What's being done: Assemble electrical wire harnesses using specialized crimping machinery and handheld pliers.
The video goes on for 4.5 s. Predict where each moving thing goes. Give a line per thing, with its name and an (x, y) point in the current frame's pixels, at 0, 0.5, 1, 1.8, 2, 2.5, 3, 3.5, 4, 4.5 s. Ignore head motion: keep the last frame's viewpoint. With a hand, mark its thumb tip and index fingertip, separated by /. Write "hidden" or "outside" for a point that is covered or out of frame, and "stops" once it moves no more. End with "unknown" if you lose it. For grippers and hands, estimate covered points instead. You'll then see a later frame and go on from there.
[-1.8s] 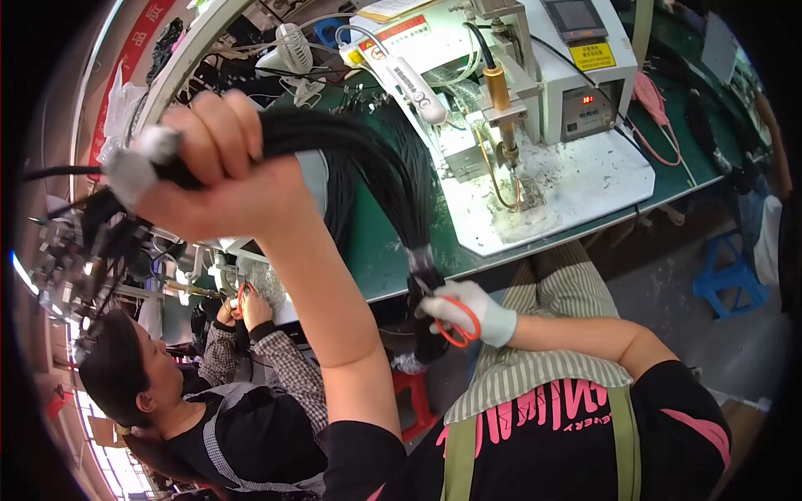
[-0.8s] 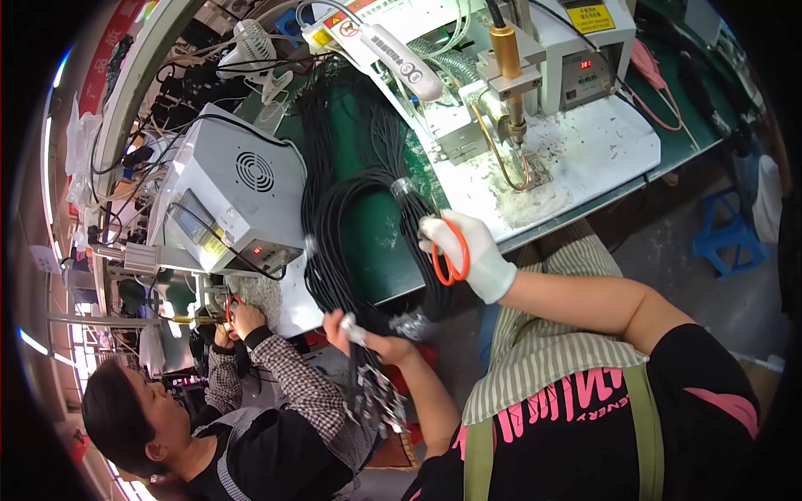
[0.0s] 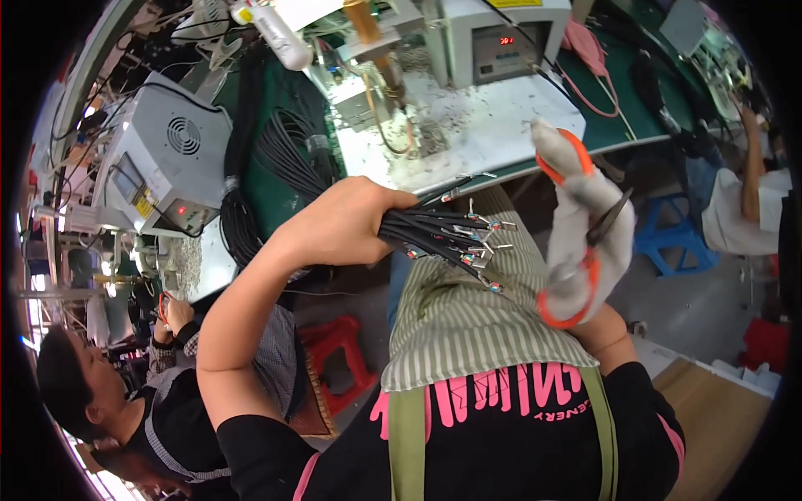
bundle of black cables with metal connectors: (298, 169) (325, 180) (317, 171) (306, 175) (316, 169) (302, 172) (303, 167) (304, 171) (312, 164) (315, 154)
orange-handled scissors: (583, 232) (549, 178) (493, 230) (543, 216) (527, 229) (510, 195) (489, 210) (435, 281) (493, 214) (468, 215)
left hand: (394, 244)/(410, 217) (450, 277)/(473, 239) (435, 260)/(463, 215) (439, 244)/(442, 214) (440, 242)/(447, 210) (437, 241)/(432, 203) (422, 223)/(422, 199) (410, 196)/(415, 186) (431, 249)/(434, 220) (430, 241)/(425, 221)
right hand: (546, 250)/(560, 180) (521, 183)/(511, 155) (477, 229)/(472, 211) (517, 213)/(512, 210) (506, 237)/(502, 223) (476, 210)/(476, 199) (460, 201)/(465, 187) (420, 276)/(421, 259) (476, 217)/(476, 221) (450, 218)/(449, 208)

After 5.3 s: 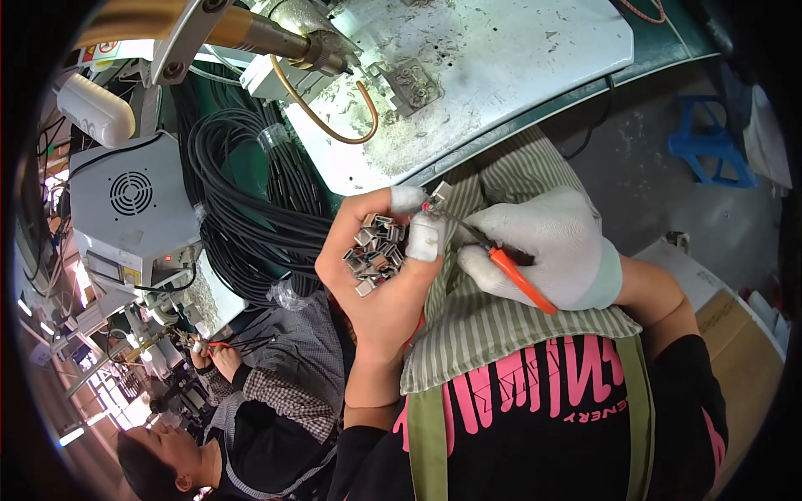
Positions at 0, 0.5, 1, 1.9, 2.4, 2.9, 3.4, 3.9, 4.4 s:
bundle of black cables with metal connectors: (238, 213) (236, 213) (238, 206) (238, 215) (222, 207) (210, 191) (209, 185) (211, 187) (211, 195)
orange-handled scissors: (501, 259) (481, 231) (488, 212) (485, 224) (502, 114) (422, 62) (419, 58) (417, 65) (438, 99)
left hand: (434, 218)/(408, 194) (431, 206)/(407, 197) (417, 193)/(410, 182) (426, 199)/(412, 191) (355, 138)/(361, 133) (358, 107)/(352, 102) (359, 104)/(352, 98) (361, 106)/(356, 104) (365, 149)/(372, 142)
right hand: (476, 256)/(481, 242) (469, 219)/(471, 205) (456, 232)/(470, 250) (460, 234)/(478, 230) (462, 118)/(489, 150) (380, 78)/(416, 95) (377, 77)/(416, 96) (384, 93)/(418, 103) (411, 122)/(432, 137)

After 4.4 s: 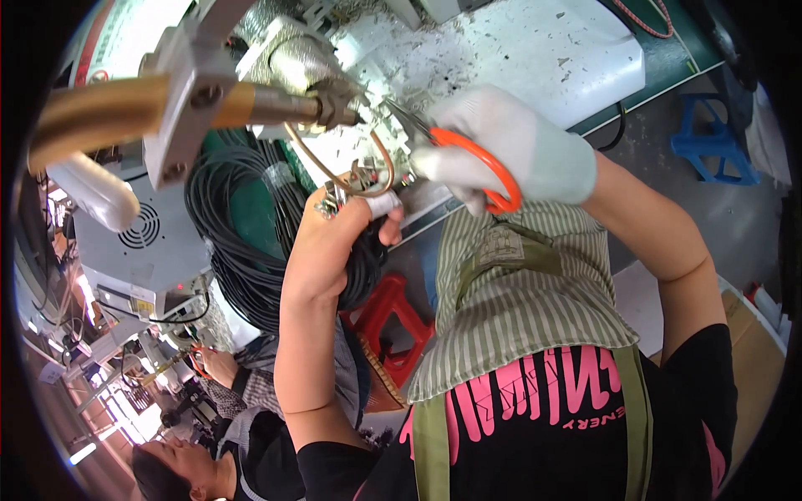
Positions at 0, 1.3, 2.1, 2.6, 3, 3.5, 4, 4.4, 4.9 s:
bundle of black cables with metal connectors: (226, 244) (244, 284) (242, 272) (245, 272) (241, 262) (223, 239) (221, 235) (224, 243) (225, 246)
orange-handled scissors: (454, 142) (526, 233) (496, 270) (490, 272) (493, 254) (442, 102) (431, 96) stops
left hand: (380, 192)/(385, 183) (443, 282)/(445, 255) (434, 257)/(419, 239) (436, 250)/(414, 236) (404, 225)/(400, 215) (362, 161)/(367, 152) (370, 144)/(364, 134) (367, 146)/(358, 129) (371, 142)/(361, 124)
right hand: (427, 169)/(447, 180) (496, 264)/(505, 276) (494, 262)/(494, 242) (473, 266)/(485, 259) (469, 260)/(483, 256) (401, 123)/(438, 138) (393, 117)/(436, 137) (389, 120)/(435, 139) (392, 113)/(438, 139)

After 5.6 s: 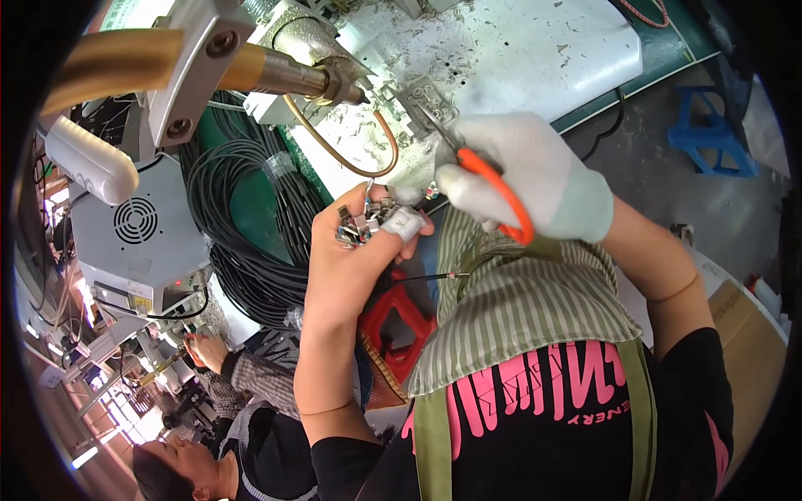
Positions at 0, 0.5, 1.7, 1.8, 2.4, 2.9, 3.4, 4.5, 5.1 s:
bundle of black cables with metal connectors: (236, 250) (238, 251) (226, 259) (230, 283) (252, 288) (254, 301) (250, 289) (231, 258) (228, 246)
orange-handled scissors: (474, 163) (516, 173) (544, 228) (569, 215) (546, 264) (560, 225) (534, 284) (502, 133) (432, 85)
left hand: (408, 221)/(410, 207) (427, 229)/(427, 210) (445, 226)/(452, 219) (467, 252)/(463, 238) (462, 282)/(485, 253) (481, 272)/(465, 242) (477, 267)/(458, 258) (360, 173)/(364, 160) (368, 133)/(371, 135)
right hand: (449, 179)/(456, 181) (485, 183)/(498, 214) (536, 218)/(552, 206) (543, 223)/(547, 189) (522, 242)/(523, 232) (521, 253)/(522, 254) (517, 285)/(530, 275) (469, 135)/(490, 165) (399, 105)/(430, 120)

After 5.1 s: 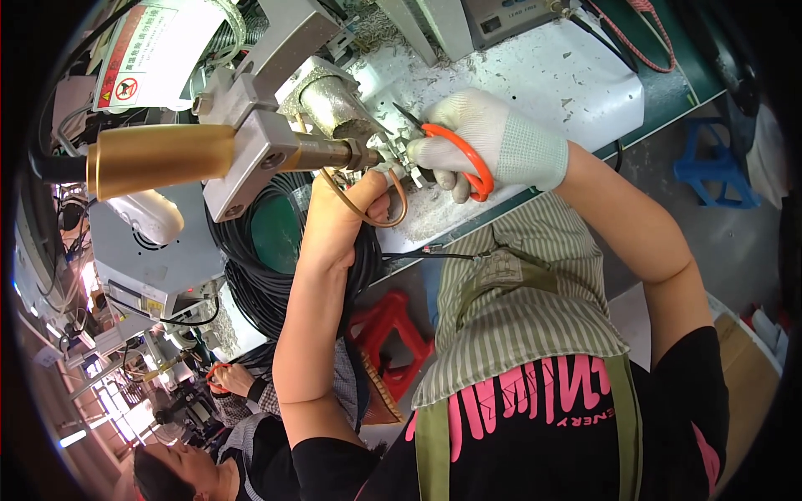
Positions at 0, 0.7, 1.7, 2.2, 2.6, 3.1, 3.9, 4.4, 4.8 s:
bundle of black cables with metal connectors: (248, 269) (247, 264) (268, 290) (267, 311) (265, 308) (263, 296) (253, 270) (253, 267) (254, 259)
orange-handled scissors: (444, 135) (437, 133) (492, 244) (497, 274) (499, 269) (533, 242) (442, 135) stops
left hand: (382, 175)/(385, 177) (381, 172)/(382, 174) (424, 292)/(431, 279) (429, 325)/(435, 299) (426, 322)/(433, 300) (421, 297)/(418, 279) (383, 174)/(380, 179) (385, 170)/(379, 167) (387, 174)/(383, 173)
right hand: (412, 154)/(439, 168) (407, 152)/(434, 167) (465, 267)/(478, 276) (466, 297)/(499, 317) (469, 296)/(472, 301) (495, 251)/(510, 273) (408, 152)/(439, 171) (404, 152)/(442, 177) (403, 152)/(436, 172)

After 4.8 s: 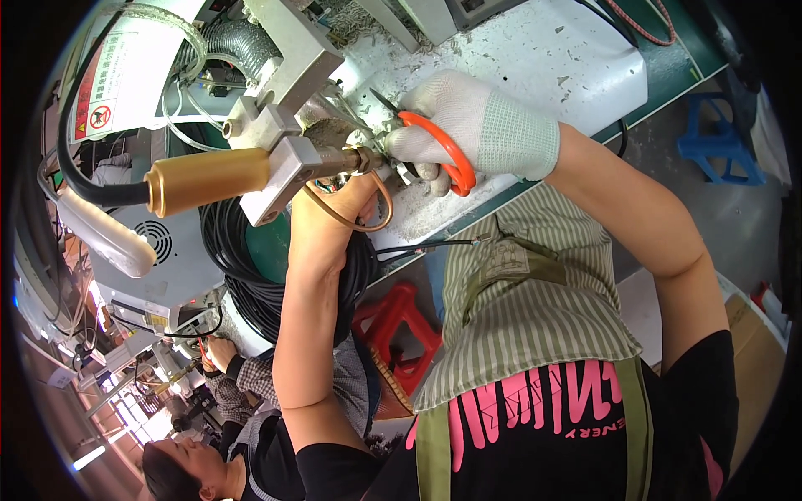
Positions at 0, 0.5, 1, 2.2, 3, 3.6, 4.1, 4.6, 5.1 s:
bundle of black cables with metal connectors: (244, 273) (245, 280) (261, 317) (279, 325) (267, 329) (267, 322) (263, 318) stops
orange-handled scissors: (424, 125) (432, 142) (499, 262) (505, 304) (532, 275) (511, 312) (500, 307) (507, 309) (496, 298)
left hand: (374, 173)/(369, 172) (377, 187)/(379, 186) (410, 315)/(432, 291) (443, 269)/(440, 207) (461, 306)/(453, 280) (451, 286)/(428, 263) (451, 281)/(423, 261) (445, 294)/(420, 274) (443, 277)/(430, 265)
right hand: (388, 148)/(426, 166) (403, 165)/(429, 177) (470, 291)/(472, 291) (478, 324)/(474, 300) (496, 304)/(498, 302) (499, 305)/(499, 285) (488, 290)/(487, 271) (484, 328)/(489, 321) (485, 291)/(491, 275)

